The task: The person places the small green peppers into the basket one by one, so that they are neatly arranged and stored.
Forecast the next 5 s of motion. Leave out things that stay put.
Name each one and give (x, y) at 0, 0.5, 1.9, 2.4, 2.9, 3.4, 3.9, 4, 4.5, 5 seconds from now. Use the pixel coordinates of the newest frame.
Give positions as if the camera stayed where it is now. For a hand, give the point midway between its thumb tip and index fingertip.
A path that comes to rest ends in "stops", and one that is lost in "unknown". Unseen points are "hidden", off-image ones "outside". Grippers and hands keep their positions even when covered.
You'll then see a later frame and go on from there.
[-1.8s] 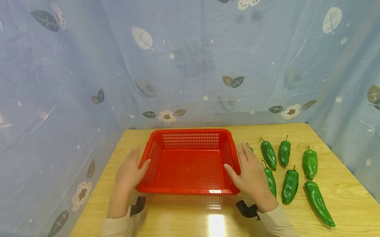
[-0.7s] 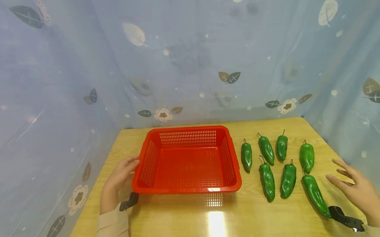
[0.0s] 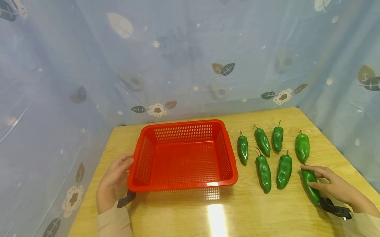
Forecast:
long green pepper: (311, 186) (309, 184) (315, 182) (306, 176) (284, 161) (251, 148) (220, 139) (214, 138) (192, 138) (172, 145)
right hand: (306, 175) (302, 176) (309, 170) (300, 162) (279, 152) (246, 141) (214, 131) (208, 130) (185, 129) (165, 137)

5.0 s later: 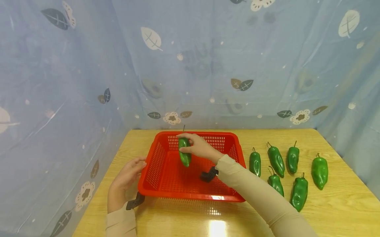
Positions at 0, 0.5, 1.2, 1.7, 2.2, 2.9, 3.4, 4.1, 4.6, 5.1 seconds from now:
long green pepper: (185, 151) (173, 159) (167, 170) (166, 172) (166, 171) (169, 169) stops
right hand: (178, 143) (168, 152) (162, 165) (162, 165) (162, 166) (163, 160) (173, 144) (211, 122) (269, 124) (316, 143)

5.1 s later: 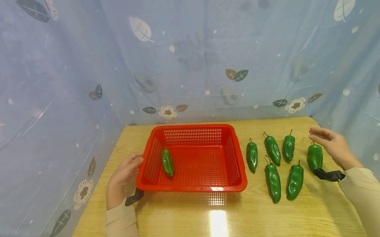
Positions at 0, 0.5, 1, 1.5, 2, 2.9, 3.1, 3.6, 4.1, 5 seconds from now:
plump light green pepper: (315, 158) (315, 158) (311, 159) (311, 159) (311, 152) (290, 138) (282, 137) (255, 134) (228, 129) (198, 138)

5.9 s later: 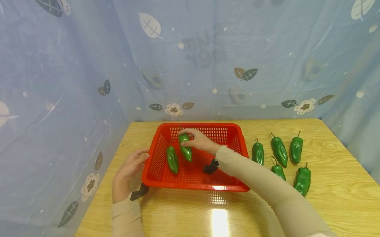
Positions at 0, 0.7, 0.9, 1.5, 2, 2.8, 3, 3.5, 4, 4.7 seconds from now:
plump light green pepper: (185, 146) (182, 158) stops
right hand: (180, 140) (176, 153) (175, 156) (174, 157) (174, 156) (184, 139) (186, 134) (199, 119) (233, 113) (287, 135)

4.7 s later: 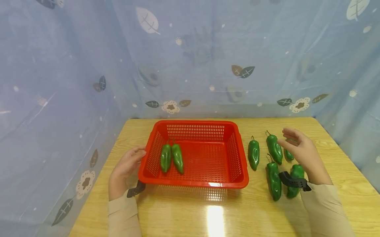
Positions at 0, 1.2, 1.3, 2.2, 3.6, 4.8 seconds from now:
dark green pepper: (296, 180) (292, 178) (292, 178) (295, 178) (292, 160) (229, 131)
right hand: (284, 133) (294, 170) (293, 170) (294, 169) (294, 153) (227, 123)

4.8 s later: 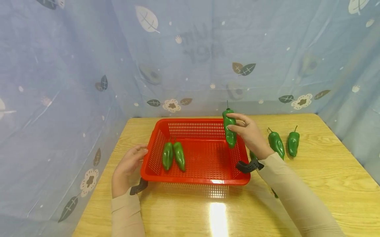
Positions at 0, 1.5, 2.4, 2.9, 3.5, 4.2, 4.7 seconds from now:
dark green pepper: (230, 128) (191, 152) (189, 157) stops
right hand: (228, 120) (186, 148) (184, 151) (184, 147) (196, 127) (248, 110) (294, 122)

